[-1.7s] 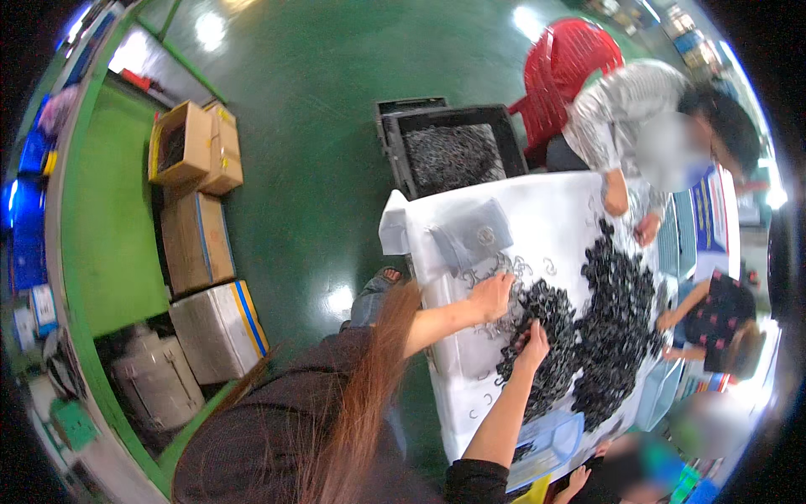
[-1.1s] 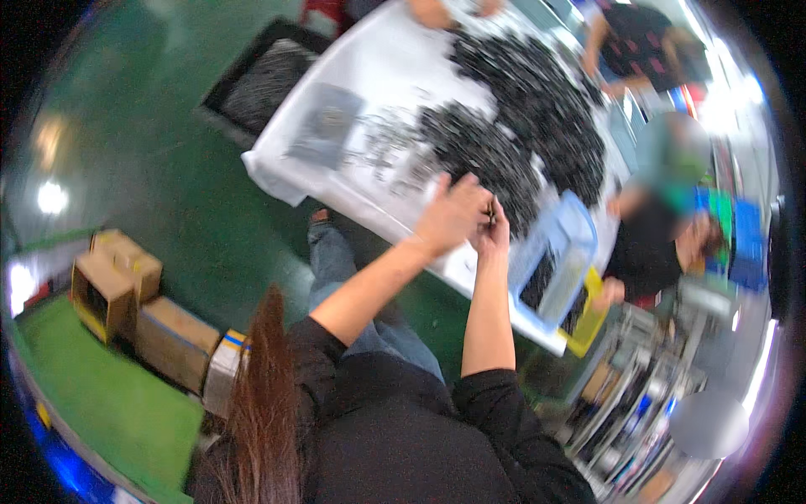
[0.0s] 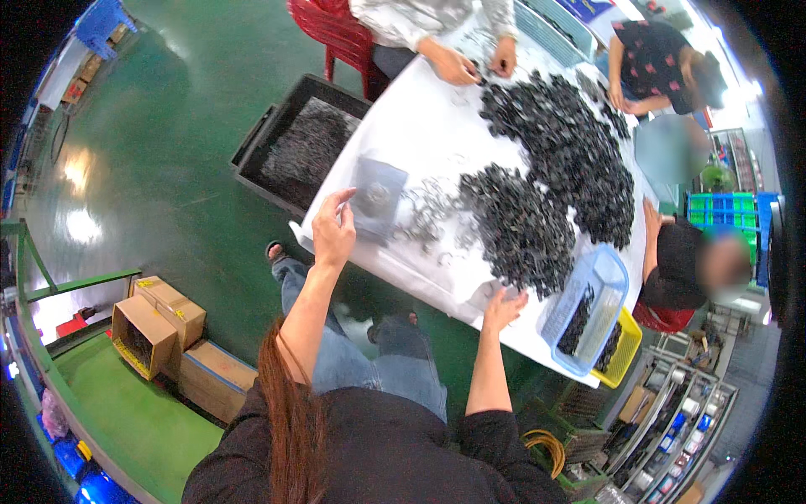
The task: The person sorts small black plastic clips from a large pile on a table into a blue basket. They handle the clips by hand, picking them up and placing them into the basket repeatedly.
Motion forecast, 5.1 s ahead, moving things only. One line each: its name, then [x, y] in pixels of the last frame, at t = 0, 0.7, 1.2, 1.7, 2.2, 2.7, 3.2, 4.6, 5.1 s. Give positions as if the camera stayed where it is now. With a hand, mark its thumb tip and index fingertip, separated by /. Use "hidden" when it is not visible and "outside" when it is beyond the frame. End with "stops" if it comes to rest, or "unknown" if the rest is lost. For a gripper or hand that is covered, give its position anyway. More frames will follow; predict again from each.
black plastic crate with paper liner: hidden hidden hidden hidden hidden outside hidden hidden [500, 14]
left hand: [346, 206]/[351, 191] [215, 269]/[219, 266] [142, 136]/[161, 113] unknown
right hand: [500, 288]/[525, 287] [351, 219]/[378, 192] [347, 224]/[378, 202] [292, 155]/[324, 149] [269, 25]/[262, 31] outside [448, 22]/[447, 27] [477, 55]/[475, 57] [430, 45]/[430, 49]

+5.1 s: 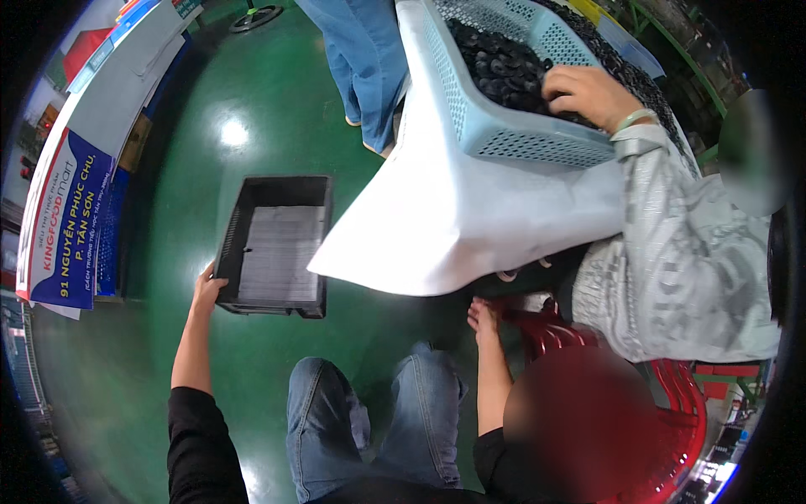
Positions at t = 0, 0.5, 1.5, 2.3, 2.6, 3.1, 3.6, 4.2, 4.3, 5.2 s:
black plastic crate with paper liner: [275, 246] [244, 398] outside [734, 346] [717, 273] [692, 174] [660, 147] [650, 175] stops
bunch of thin wire hooks: [689, 167] [689, 167] [689, 167] [689, 167] [689, 167] [689, 167] [689, 167] [684, 148] [686, 146] [688, 140]
left hand: [228, 278]/[223, 252] [158, 450]/[137, 397] outside/[676, 498] [739, 363]/[742, 347] [736, 262]/[728, 257] [693, 209]/[690, 194] [670, 161]/[663, 158] [672, 153]/[671, 156] [673, 148]/[672, 152] [678, 149]/[673, 140]
right hand: [474, 302]/[474, 298] [472, 489]/[470, 484] outside [731, 362]/[728, 360] [733, 286]/[731, 282] [713, 182]/[709, 178] [683, 147]/[677, 139] [668, 176]/[661, 171] [670, 178]/[661, 170] [664, 171]/[656, 164]

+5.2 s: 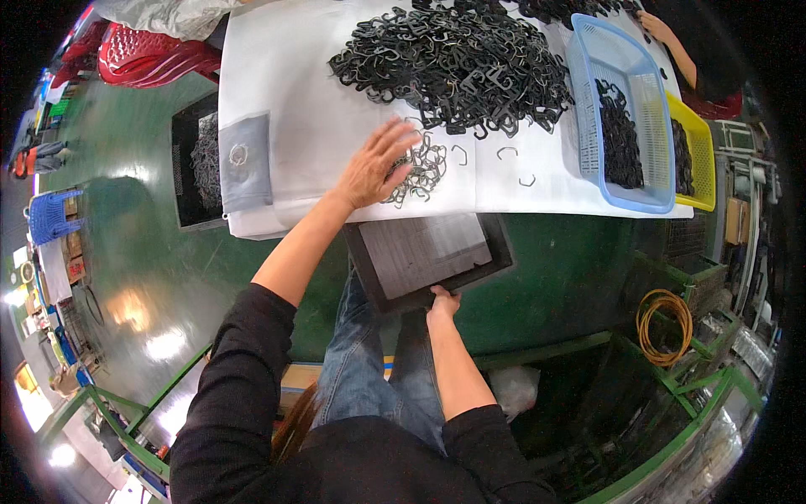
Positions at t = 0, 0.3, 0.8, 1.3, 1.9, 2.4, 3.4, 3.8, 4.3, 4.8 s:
black plastic crate with paper liner: [428, 256] [430, 254] [436, 256] [438, 258] [458, 252] [474, 237] [506, 208] hidden hidden hidden
bunch of thin wire hooks: [419, 169] [427, 166] [438, 220] [432, 262] [453, 241] [473, 233] hidden hidden hidden hidden
left hand: [413, 170]/[424, 142] [422, 172]/[428, 139] [436, 235]/[456, 210] [476, 238]/[497, 208] [468, 298]/[492, 284] [366, 265]/[373, 251] [354, 257]/[365, 247] [373, 47]/[369, 36] [324, 68]/[325, 62] [341, 60]/[334, 40]
right hand: [433, 286]/[452, 283] [431, 285]/[454, 286] [432, 283]/[453, 283] [438, 288]/[456, 288] [456, 297]/[467, 293] [465, 263]/[474, 267] [441, 258]/[437, 251] [404, 110]/[438, 96] [388, 93]/[397, 82] [421, 113]/[418, 102]

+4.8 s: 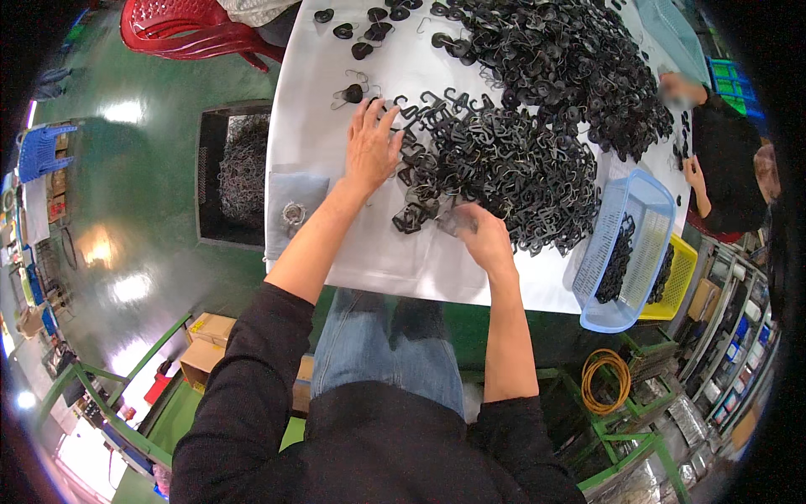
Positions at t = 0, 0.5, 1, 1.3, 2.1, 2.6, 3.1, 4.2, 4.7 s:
handful of black plastic clips: hidden [437, 108] [496, 162] [488, 122] [447, 124] [428, 143] [460, 155] [472, 196] [402, 139]
handful of black plastic clips: hidden hidden hidden hidden [373, 127] [361, 153] [387, 149] [351, 175] [353, 193]
left hand: [401, 139]/[402, 114] [413, 133]/[411, 114] [412, 150]/[406, 144] [449, 117]/[442, 98] [388, 134]/[374, 126] [377, 152]/[377, 155] [405, 152]/[395, 146] [360, 161]/[358, 163] [360, 167]/[367, 171]
right hand: [461, 225]/[461, 210] [447, 111]/[446, 96] [497, 159]/[496, 156] [482, 107]/[488, 112] [450, 133]/[456, 135] [426, 152]/[438, 139] [443, 158]/[454, 149] [467, 170]/[458, 166] [391, 144]/[410, 141]

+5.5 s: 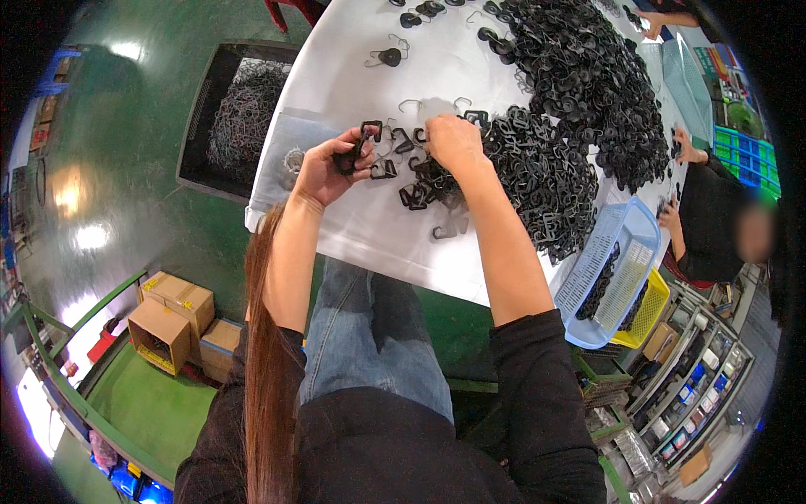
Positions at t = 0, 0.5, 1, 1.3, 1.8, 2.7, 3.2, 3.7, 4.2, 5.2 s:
handful of black plastic clips: [426, 135] [395, 139] [503, 199] [466, 158] [460, 139] [455, 131] [475, 147] [420, 147] [467, 173] hidden
handful of black plastic clips: [350, 155] [348, 173] [381, 146] [399, 133] [375, 138] [377, 140] [374, 139] [373, 137] [401, 158] hidden
left hand: [349, 139]/[373, 128] [350, 150]/[356, 151] [426, 175]/[427, 152] [404, 142]/[406, 128] [397, 146]/[401, 135] [389, 133]/[389, 137] [388, 124]/[394, 129] [393, 122]/[398, 128] [414, 139]/[419, 145] [469, 216]/[469, 193]
right hand: [427, 147]/[431, 136] [393, 147]/[406, 141] [506, 173]/[503, 174] [450, 162]/[463, 149] [452, 137]/[460, 134] [438, 124]/[455, 124] [470, 124]/[464, 125] [409, 142]/[405, 142] [463, 164]/[455, 163] [500, 250]/[510, 232]

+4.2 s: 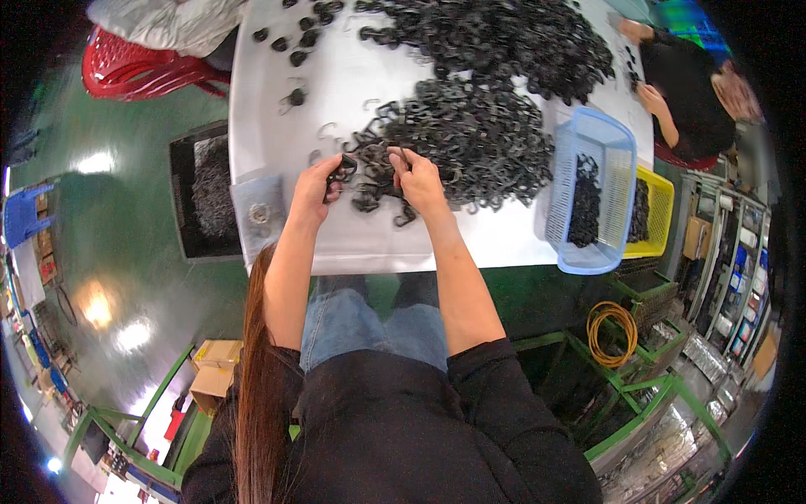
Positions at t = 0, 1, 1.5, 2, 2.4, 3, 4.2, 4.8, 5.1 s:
handful of black plastic clips: hidden hidden [386, 154] [413, 148] [376, 139] [418, 150] [337, 130] [385, 126] [391, 121]
handful of black plastic clips: hidden hidden [331, 159] [333, 180] [330, 129] [359, 126] [304, 177] [348, 133] hidden
left hand: [342, 155]/[350, 157] [419, 197]/[407, 178] [340, 156]/[334, 149] [333, 168]/[337, 169] [340, 123]/[330, 126] [367, 127]/[350, 122] [299, 154]/[306, 154] [352, 135]/[339, 125] [342, 133]/[318, 124]
right hand: [393, 156]/[389, 157] [465, 214]/[467, 194] [374, 159]/[373, 149] [406, 147]/[403, 145] [367, 146]/[376, 137] [411, 121]/[403, 133] [337, 140]/[345, 123] [382, 130]/[383, 121] [393, 139]/[395, 129]

